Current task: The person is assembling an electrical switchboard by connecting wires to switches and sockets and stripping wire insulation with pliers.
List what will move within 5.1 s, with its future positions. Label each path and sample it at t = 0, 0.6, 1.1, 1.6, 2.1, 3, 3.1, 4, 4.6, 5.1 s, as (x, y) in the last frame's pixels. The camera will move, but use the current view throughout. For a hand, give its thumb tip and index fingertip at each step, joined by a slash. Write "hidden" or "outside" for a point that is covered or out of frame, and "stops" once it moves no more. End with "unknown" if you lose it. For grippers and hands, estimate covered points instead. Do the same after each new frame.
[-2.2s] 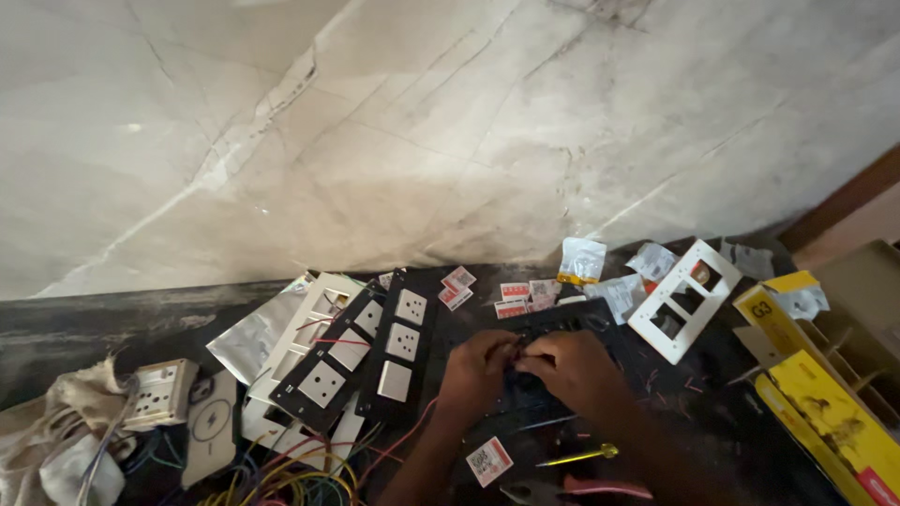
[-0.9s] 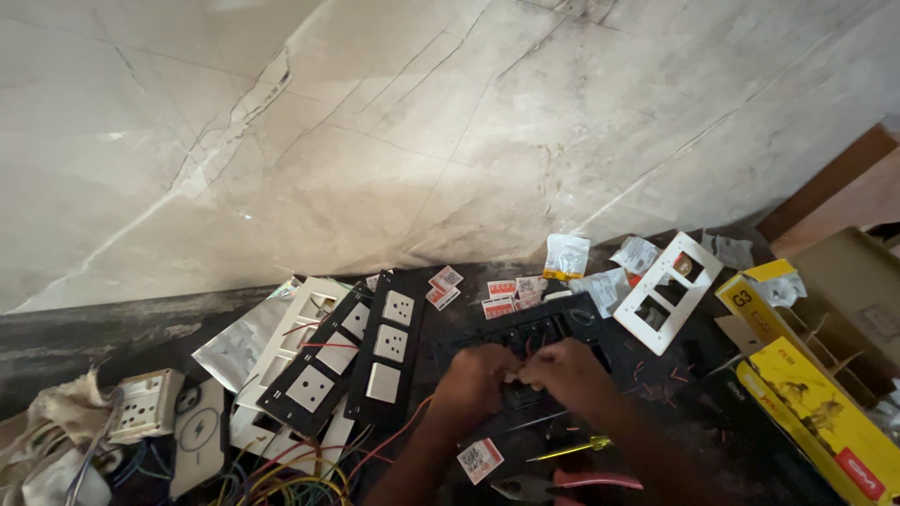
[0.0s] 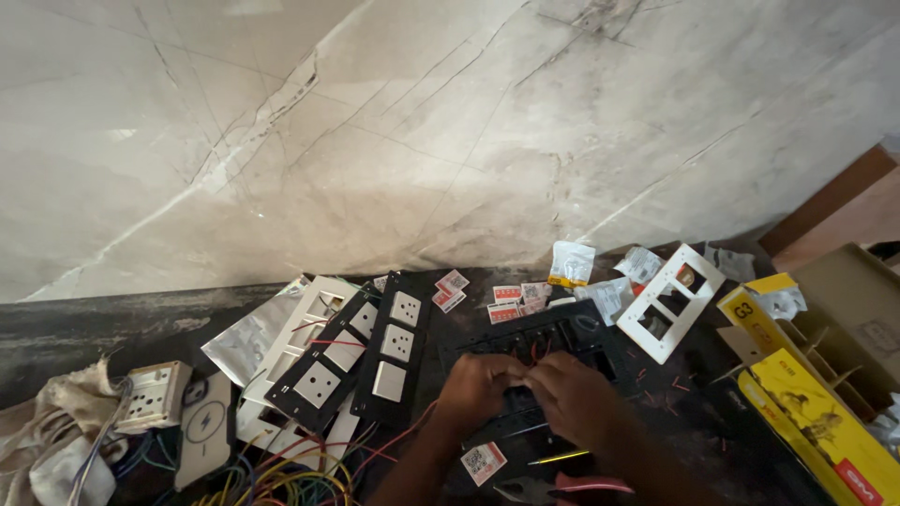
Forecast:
long red wire: (418, 422) (415, 424) (419, 421) (418, 424) (418, 425) (420, 421) (419, 423) (424, 432) (430, 448) (432, 441)
left hand: (515, 377)/(522, 374) (508, 363)/(520, 358) (507, 369)/(516, 365) (513, 368)/(519, 363) (514, 367)/(518, 361) (510, 365)/(515, 361) (509, 363)/(515, 359) (495, 349)/(489, 344) (491, 358)/(489, 357) (495, 359)/(493, 369)
right hand: (532, 388)/(528, 376) (541, 386)/(525, 358) (530, 363)/(529, 373) (523, 373)/(529, 373) (534, 381)/(529, 356) (524, 368)/(528, 345) (530, 365)/(526, 344) (514, 355)/(518, 327) (500, 355)/(504, 347) (544, 389)/(545, 374)

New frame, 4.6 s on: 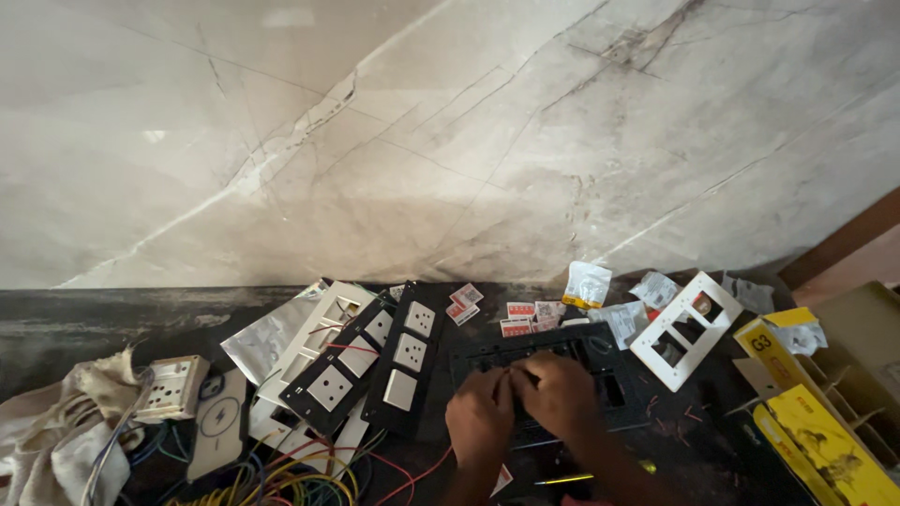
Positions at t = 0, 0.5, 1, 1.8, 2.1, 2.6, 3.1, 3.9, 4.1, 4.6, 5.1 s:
yellow tester screwdriver: (585, 477) (585, 477) (587, 472) (568, 350) (555, 348) hidden hidden hidden hidden hidden hidden
long red wire: (437, 462) (440, 455) (437, 452) (439, 449) (438, 450) (439, 452) (433, 434) (437, 436) (423, 443) (426, 431) (429, 428)
right hand: (512, 373)/(516, 365) (555, 410)/(556, 395) (612, 482)/(615, 475) (553, 361)/(564, 351) (547, 360)/(559, 354) (532, 342)/(531, 329) (526, 338)/(529, 333) (527, 334)/(525, 324) (525, 336)/(531, 327) (519, 348)/(530, 327) (519, 339)/(530, 323)

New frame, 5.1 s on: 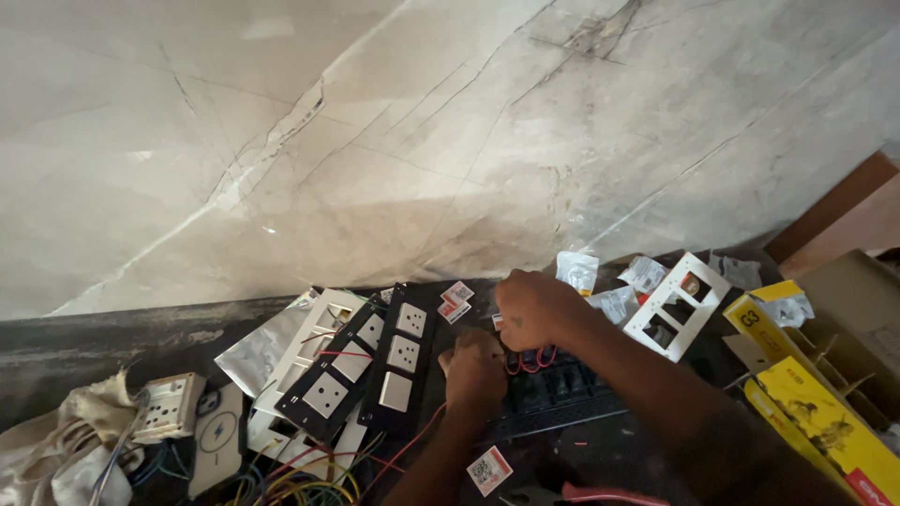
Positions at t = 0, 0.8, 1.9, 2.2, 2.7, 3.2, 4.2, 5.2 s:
long red wire: (425, 427) (394, 467) (405, 474) (419, 465) (409, 444) (416, 429) (395, 458) (393, 454)
left hand: (498, 359)/(497, 356) (497, 360)/(482, 348) (485, 374)/(480, 377) (490, 370)/(487, 378) (489, 367)/(488, 372) (493, 366)/(495, 361) (501, 356)/(494, 359) (496, 358)/(493, 360)
right hand: (505, 332)/(515, 316) (507, 344)/(507, 325) (495, 353)/(495, 338) (497, 331)/(493, 316) (502, 334)/(500, 325) (502, 332)/(502, 322) (508, 330)/(508, 316) (511, 329)/(508, 319)

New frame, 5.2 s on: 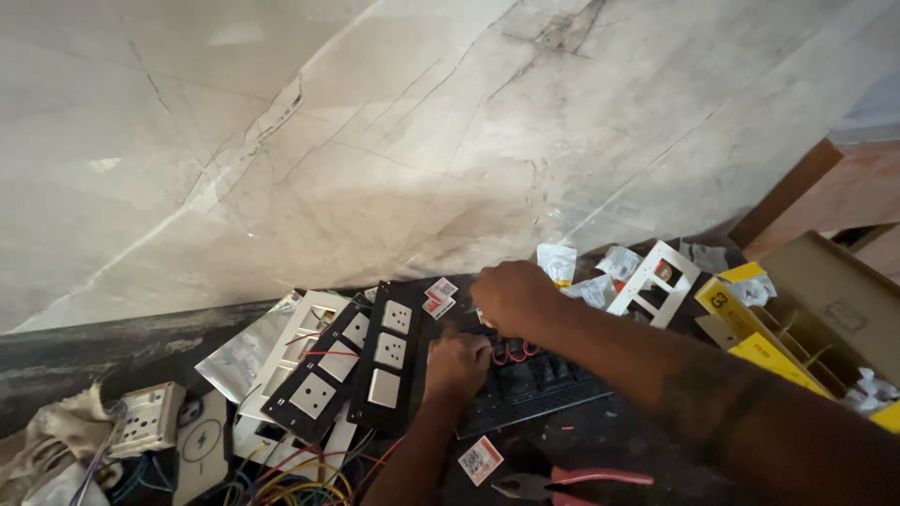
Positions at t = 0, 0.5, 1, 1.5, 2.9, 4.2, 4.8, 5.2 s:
long red wire: (390, 450) (378, 451) (358, 454) hidden (347, 452) (364, 452) (361, 456) (383, 449)
right hand: (503, 320)/(499, 310) (512, 337)/(508, 314) (502, 333)/(496, 316) (512, 328)/(514, 305) (523, 321)/(524, 313) (523, 335)/(516, 329) (513, 330)/(521, 323) (514, 335)/(525, 326)

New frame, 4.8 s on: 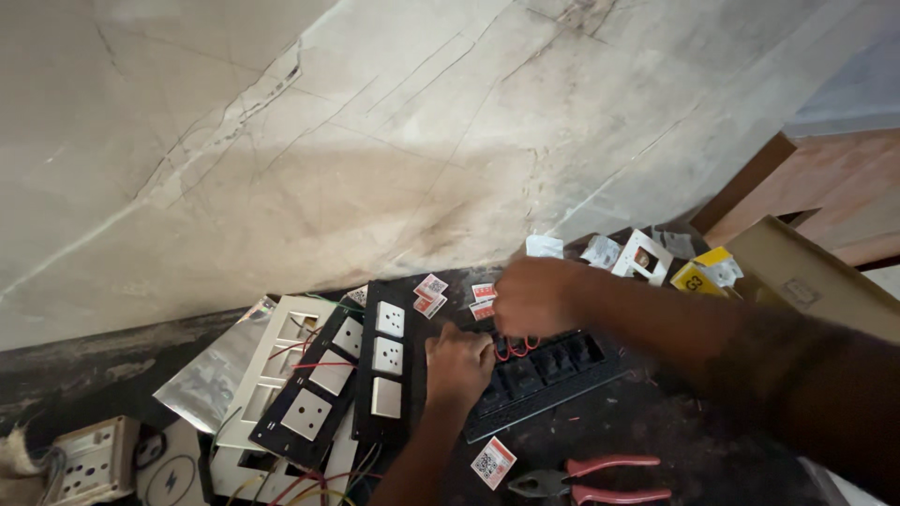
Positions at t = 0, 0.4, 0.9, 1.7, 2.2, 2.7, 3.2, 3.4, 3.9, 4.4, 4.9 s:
yellow tester screwdriver: hidden (511, 324) hidden hidden (698, 384) outside stops
red-handled pliers: (578, 481) (578, 481) (578, 481) (578, 481) (578, 481) (578, 481) (578, 481) (578, 481) (578, 481) (568, 475) (549, 466)
long red wire: (368, 475) (397, 458) (415, 450) (477, 434) (514, 437) (555, 451) (605, 434) (565, 445) (489, 419) (471, 429) (483, 424)
left hand: (490, 348)/(487, 349) (492, 346)/(488, 349) (491, 349)/(489, 349) (493, 358)/(485, 364) (498, 355)/(495, 347) (494, 373)/(487, 329) (507, 396)/(519, 365) (502, 398)/(498, 391) (475, 356)/(466, 354) (465, 358)/(461, 353) (465, 345)/(464, 339)
right hand: (524, 326)/(531, 318) (527, 331)/(537, 321) (516, 322)/(504, 309) (500, 329)/(501, 321) (578, 419)/(578, 405) (538, 385)/(529, 349) (525, 390)/(517, 362) (522, 393)/(522, 370) (520, 382)/(524, 375) (562, 441)/(570, 431) (541, 464)/(544, 444)

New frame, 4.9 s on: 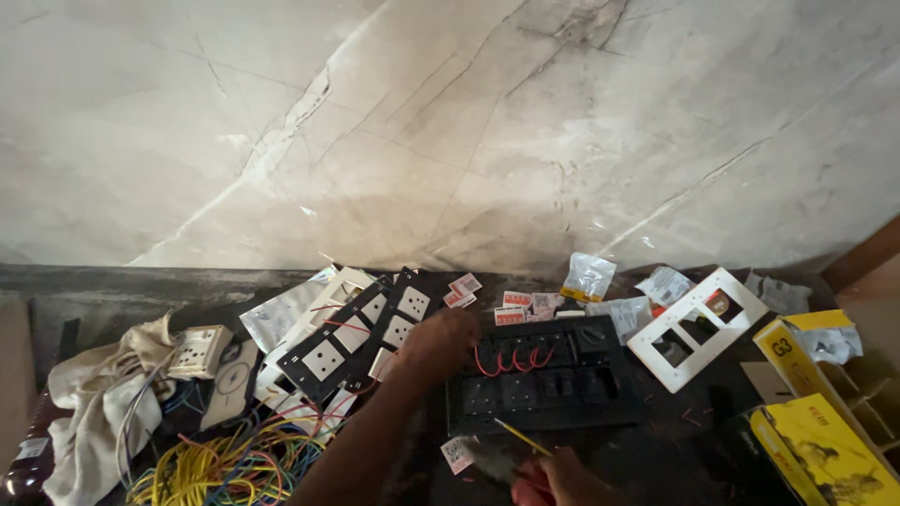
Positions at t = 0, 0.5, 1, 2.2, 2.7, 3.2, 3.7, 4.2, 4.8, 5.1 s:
red-handled pliers: (523, 482) (479, 417) (474, 407) (476, 400) (492, 394) (511, 378) (516, 377) (529, 373) (550, 378) (548, 389)
long red wire: (366, 391) (440, 405) (449, 396) (458, 404) (394, 456) (387, 404) stops
left hand: (470, 342)/(471, 337) (470, 339)/(463, 334) (470, 334)/(464, 332) (473, 342)/(471, 339) (454, 328)/(457, 326) (480, 331)/(476, 333) (484, 345)/(474, 341) (504, 359)/(476, 364) (483, 370)/(462, 390) (476, 369)/(462, 376)
right hand: (523, 479)/(533, 462) (470, 454)/(462, 422) (469, 435)/(453, 417) (465, 424)/(451, 415) (478, 417)/(470, 419) (508, 398)/(509, 414) (508, 402)/(522, 381) (526, 400)/(535, 405) (541, 399)/(541, 414) (539, 408)/(535, 414)

